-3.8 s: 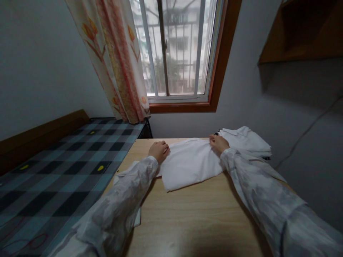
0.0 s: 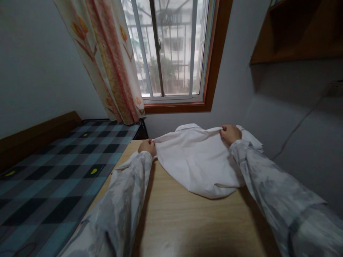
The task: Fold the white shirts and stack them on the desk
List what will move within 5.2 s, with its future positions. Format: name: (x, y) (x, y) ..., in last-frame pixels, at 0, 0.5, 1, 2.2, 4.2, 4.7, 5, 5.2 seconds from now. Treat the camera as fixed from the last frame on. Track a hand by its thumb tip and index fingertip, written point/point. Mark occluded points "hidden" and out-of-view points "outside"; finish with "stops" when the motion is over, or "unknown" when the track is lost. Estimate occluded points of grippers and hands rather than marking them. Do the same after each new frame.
white long-sleeved shirt: (196, 158) (198, 162) (193, 161) (188, 166) (188, 193) (193, 176) (195, 172) (194, 172)
left hand: (153, 140)/(153, 141) (168, 169)/(162, 171) unknown

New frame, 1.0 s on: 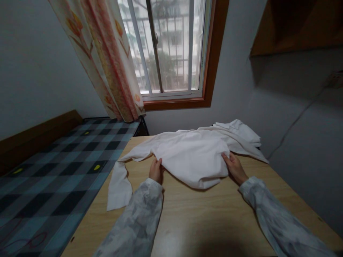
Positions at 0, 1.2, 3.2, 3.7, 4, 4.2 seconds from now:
white long-sleeved shirt: (192, 156) (186, 159) (187, 186) (192, 170) (193, 166) (193, 166)
right hand: (221, 154)/(218, 152) (223, 153)/(218, 152) (225, 142)/(227, 141) (233, 116)/(234, 117) (220, 136)/(222, 126) (221, 142)/(224, 134)

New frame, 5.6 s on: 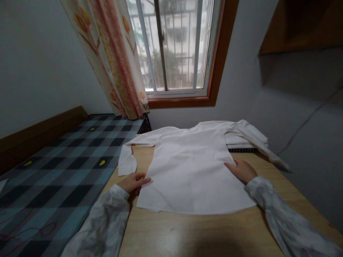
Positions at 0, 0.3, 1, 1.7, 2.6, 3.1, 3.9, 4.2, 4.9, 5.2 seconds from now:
white long-sleeved shirt: (192, 168) (192, 172) (192, 182) (191, 184) (191, 183) (191, 184) (189, 185) (190, 186) (189, 184) (188, 182)
left hand: (152, 183)/(146, 183) (151, 192)/(143, 187) (155, 171)/(147, 171) (153, 159)/(148, 162) (177, 163)/(173, 151) (176, 162)/(173, 152) (168, 164)/(163, 166) (167, 163)/(162, 164) (165, 162)/(160, 163) (166, 159)/(163, 160)
right hand: (225, 163)/(226, 162) (228, 173)/(228, 172) (223, 158)/(228, 162) (224, 154)/(224, 156) (271, 144)/(259, 143) unknown

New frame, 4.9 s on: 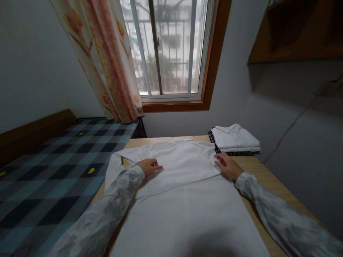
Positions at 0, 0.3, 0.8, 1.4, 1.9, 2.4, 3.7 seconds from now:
white long-sleeved shirt: (186, 191) (185, 189) (180, 185) (182, 183) (185, 180) (187, 177) (184, 184)
left hand: (161, 169)/(156, 170) (161, 165)/(158, 167) (158, 160)/(154, 163) (168, 160)/(165, 163) (190, 141)/(191, 137) (188, 136)/(189, 136) (183, 170)/(184, 157)
right hand: (216, 164)/(214, 159) (210, 158)/(212, 152) (204, 149)/(204, 144) (193, 165)/(191, 154) (192, 165)/(191, 153) (192, 165)/(191, 153) (197, 170)/(199, 158)

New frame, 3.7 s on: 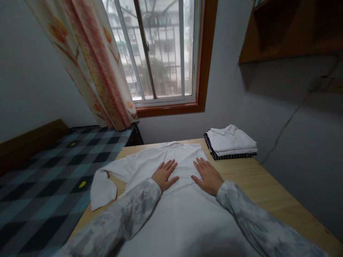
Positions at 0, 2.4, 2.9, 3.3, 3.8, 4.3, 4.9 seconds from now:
white long-sleeved shirt: (180, 194) (173, 193) (174, 196) (172, 195) (176, 194) stops
left hand: (178, 179)/(179, 164) (134, 166)/(133, 167) (152, 166)/(157, 156) (139, 166)/(138, 163) (140, 170)/(143, 165) (143, 164)/(140, 163) (146, 157)/(144, 160)
right hand: (193, 178)/(194, 164) (193, 158)/(193, 151) (175, 168)/(174, 164) (181, 166)/(178, 161) (209, 168)/(208, 160) (214, 173)/(208, 164) (195, 172)/(195, 161)

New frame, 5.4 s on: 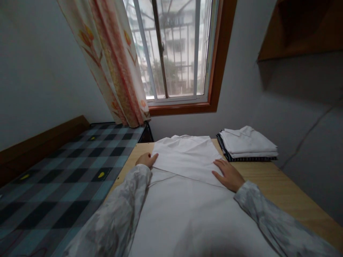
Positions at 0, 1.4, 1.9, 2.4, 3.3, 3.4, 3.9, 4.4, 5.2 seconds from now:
white long-sleeved shirt: (186, 188) (186, 192) (184, 192) (182, 191) (179, 194) (175, 192) (160, 186) (161, 186) (175, 185)
left hand: (156, 155)/(153, 159) (146, 185)/(136, 191) (151, 163)/(146, 163) (146, 161)/(144, 162) (161, 199)/(164, 175) (158, 196)/(162, 173) (148, 164)/(151, 156) (159, 171)/(157, 160) (175, 169)/(177, 156)
right hand: (213, 171)/(212, 163) (217, 168)/(220, 171) (212, 163)/(210, 155) (206, 164)/(209, 154) (205, 152)/(204, 147) (207, 153)/(206, 151) (213, 177)/(216, 179) (206, 168)/(203, 158) (220, 162)/(216, 153)

